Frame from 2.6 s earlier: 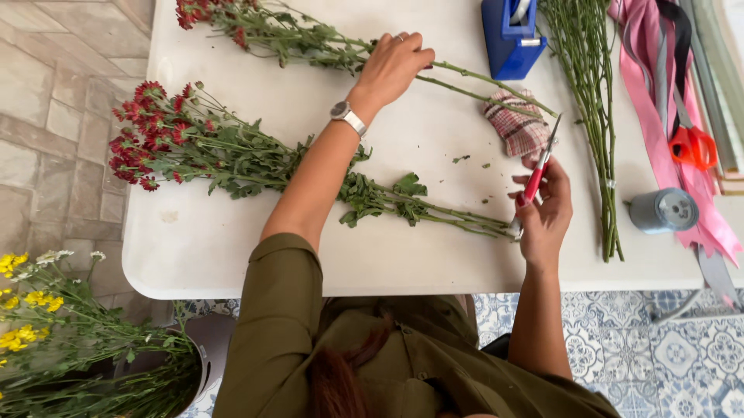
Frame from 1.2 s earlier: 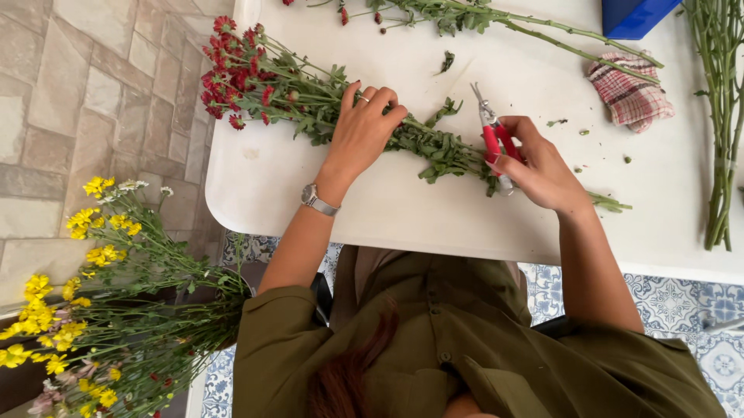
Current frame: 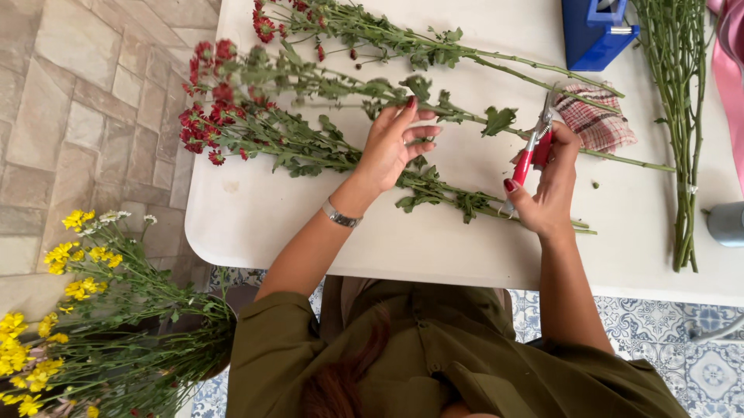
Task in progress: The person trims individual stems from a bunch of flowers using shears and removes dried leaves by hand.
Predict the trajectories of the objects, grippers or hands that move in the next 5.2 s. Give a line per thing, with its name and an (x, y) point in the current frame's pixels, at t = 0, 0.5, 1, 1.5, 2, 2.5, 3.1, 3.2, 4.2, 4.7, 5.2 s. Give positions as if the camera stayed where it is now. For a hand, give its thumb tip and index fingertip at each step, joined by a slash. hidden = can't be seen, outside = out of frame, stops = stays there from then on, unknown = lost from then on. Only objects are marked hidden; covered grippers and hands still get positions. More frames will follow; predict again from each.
red-handled shears: (534, 149) (527, 157) (522, 159) (522, 160) (499, 162) (508, 168) (534, 164) (536, 163) (555, 148) (594, 183) (637, 188)
red chrysanthemum stem: (430, 108) (423, 109) (423, 108) (414, 108) (405, 109) (405, 107) (413, 109) (413, 109) (445, 106) (436, 90) (436, 89)
left hand: (414, 105)/(417, 112) (402, 108)/(402, 111) (382, 103)/(381, 113) (384, 110)/(382, 106) (394, 119)/(392, 97) (387, 114)/(382, 105) (381, 106)/(385, 110) (380, 105)/(383, 110) (473, 133)/(480, 115) (515, 104)/(503, 106) (515, 103)/(503, 109)
right hand: (509, 183)/(547, 128) (497, 190)/(540, 133) (496, 193)/(535, 140) (501, 195)/(533, 141) (502, 191)/(492, 143) (517, 207)/(498, 146) (540, 211)/(530, 140) (540, 207)/(536, 137) (557, 190)/(572, 111) (567, 212)/(621, 138) (617, 213)/(649, 159)

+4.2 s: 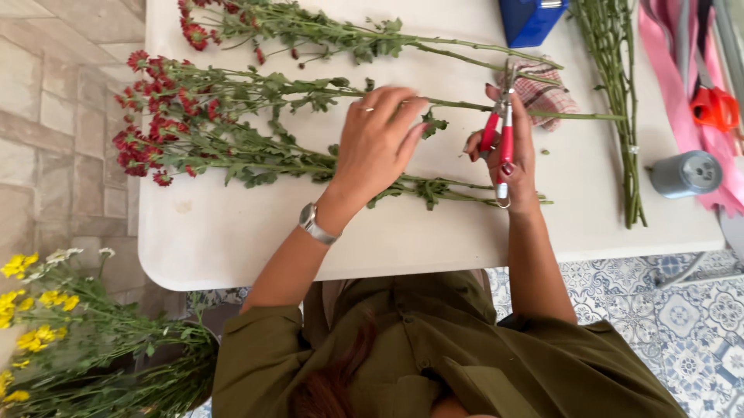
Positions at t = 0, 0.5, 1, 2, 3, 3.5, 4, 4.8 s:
red-handled shears: (501, 128) (542, 157) (582, 157) (572, 156) (601, 134) (615, 56) (545, 112) (442, 171)
red chrysanthemum stem: (389, 98) (380, 82) (379, 82) (370, 90) (359, 104) (378, 29) (367, 42) hidden
left hand: (421, 121)/(424, 103) (458, 88)/(448, 91) (458, 87)/(448, 94) (451, 98)/(444, 107) (366, 115)/(356, 96) (351, 22)/(359, 16) (340, 43)/(360, 15) (299, 166)/(302, 157)
right hand: (507, 169)/(512, 89) (520, 189)/(560, 110) (567, 184)/(590, 127) (558, 178)/(571, 145) (604, 158)/(592, 123) (654, 62)/(601, 56) (554, 120)/(533, 102) (449, 189)/(435, 165)

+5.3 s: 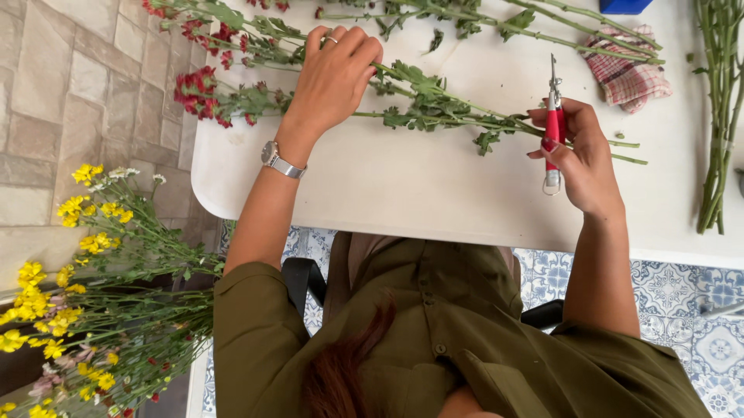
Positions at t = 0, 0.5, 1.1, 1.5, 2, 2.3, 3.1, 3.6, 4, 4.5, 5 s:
red-handled shears: (553, 122) (586, 113) (613, 135) (653, 135) (671, 108) (658, 94) (654, 108) (655, 102) (649, 105) (663, 110) (734, 68)
red chrysanthemum stem: (395, 77) (395, 30) (375, 27) (417, 37) (436, 39) (431, 30) (446, 21) (445, 23) (439, 25) (430, 19) outside
left hand: (366, 61)/(370, 65) (390, 29)/(394, 23) (343, 18)/(345, 11) (377, 43)/(381, 30) (439, 50)/(452, 9) (545, 71)/(562, 53) (567, 32)/(561, 43) (566, 36)/(562, 46) (562, 37)/(556, 47) (553, 36)/(553, 43) outside/(583, 7)
right hand: (551, 147)/(552, 110) (575, 140)/(593, 103) (604, 146)/(621, 117) (651, 179)/(653, 90) (674, 134)/(656, 90) (662, 120)/(655, 84) (628, 124)/(668, 79) (632, 120)/(663, 83) (625, 119)/(656, 89) (649, 120)/(669, 87) (727, 104)/(723, 53)

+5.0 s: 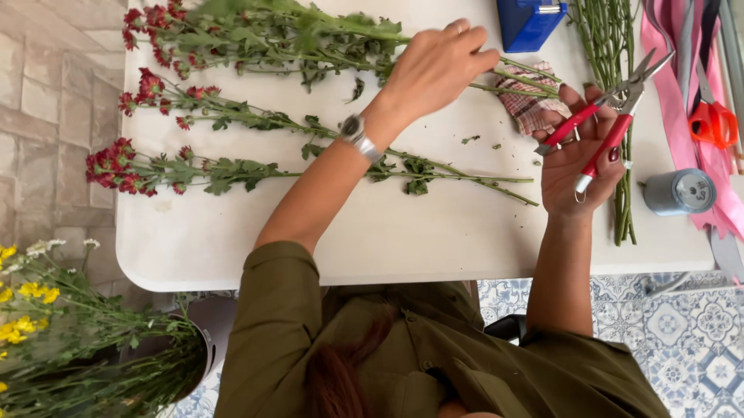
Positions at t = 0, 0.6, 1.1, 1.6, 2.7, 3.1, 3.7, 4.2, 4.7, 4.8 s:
red-handled shears: (604, 120) (569, 133) (446, 164) (425, 149) (499, 171) (572, 167) (507, 108) (498, 75) (472, 74) (470, 71)
red chrysanthemum stem: (325, 134) (325, 134) (312, 133) (302, 132) (291, 114) (330, 80) (324, 53) (330, 47) (312, 20) (311, 17)
left hand: (457, 54)/(475, 66) (474, 60)/(472, 57) (307, 136)/(304, 124) (262, 124)/(276, 126) (230, 100)/(238, 97) (246, 56)/(254, 54) (266, 39)/(275, 25) (286, 52)/(274, 50) (275, 8)/outside (274, 6)/outside
right hand: (604, 152)/(595, 105) (568, 160)/(561, 120) (451, 174)/(430, 153) (425, 163)/(417, 143) (501, 181)/(496, 161) (566, 182)/(568, 148) (505, 113)/(500, 97) (498, 83)/(490, 64) (443, 104)/(489, 45) (440, 104)/(486, 44)

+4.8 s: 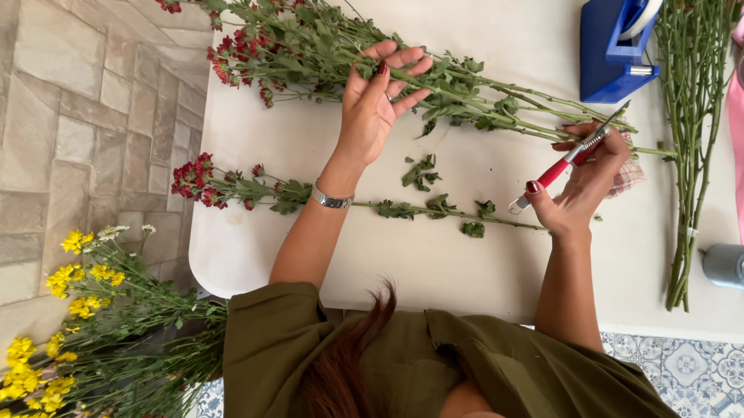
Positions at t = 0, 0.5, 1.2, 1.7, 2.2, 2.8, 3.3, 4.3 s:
red-handled shears: (572, 158) (595, 150) (657, 184) (639, 200) (638, 199) (622, 195) (596, 202) (517, 180)
red chrysanthemum stem: (418, 84) (426, 82) (438, 79) (440, 86) (440, 87) (433, 83) (423, 75) (411, 72)
left hand: (386, 72)/(396, 55) (402, 75)/(412, 55) (419, 70)/(412, 60) (407, 68)/(402, 54) (407, 69)/(402, 57) (411, 69)/(403, 60) (424, 74)/(420, 50) (449, 95)/(453, 65)
right hand: (534, 183)/(593, 135) (566, 172)/(613, 127) (623, 204)/(681, 152) (626, 226)/(640, 176) (628, 223)/(637, 177) (607, 209)/(618, 183) (570, 222)/(631, 173) (501, 209)/(533, 158)

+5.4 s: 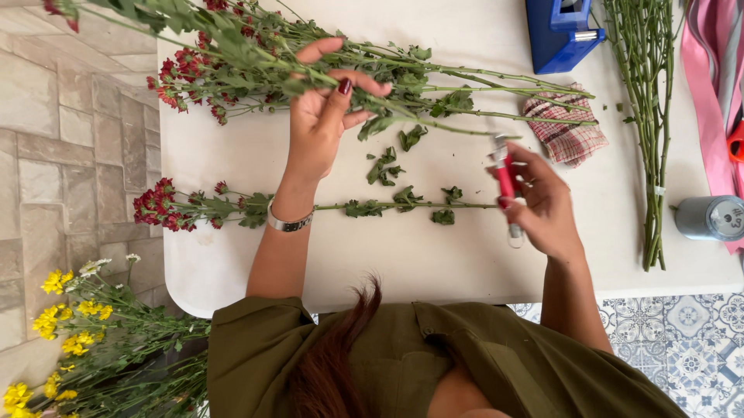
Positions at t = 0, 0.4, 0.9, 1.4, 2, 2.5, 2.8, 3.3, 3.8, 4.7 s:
red-handled shears: (506, 183) (571, 181) (528, 181) (501, 171) (515, 165) (510, 132) (515, 132) (506, 170) (519, 175) (498, 173)
red chrysanthemum stem: (314, 77) (362, 63) (377, 72) (377, 72) hidden hidden hidden hidden hidden hidden
red chrysanthemum stem: (343, 207) (343, 207) (343, 207) (348, 205) (368, 132) (383, 136) (384, 130) (374, 129) (373, 144) (369, 143)
left hand: (350, 82)/(342, 50) (369, 56)/(362, 55) (371, 90)/(335, 63) (345, 202)/(350, 199) (368, 127)/(372, 133) (389, 131)/(411, 116) (403, 126)/(417, 121) (412, 130)/(426, 113) (445, 140)/(463, 131) (471, 131)/(468, 131)
right hand: (509, 199)/(507, 146) (569, 225)/(585, 145) (531, 203)/(536, 146) (501, 196)/(509, 139) (512, 185)/(520, 140) (510, 152)/(516, 105) (510, 151)/(519, 105) (483, 201)/(525, 147) (493, 204)/(533, 161) (480, 206)/(521, 159)

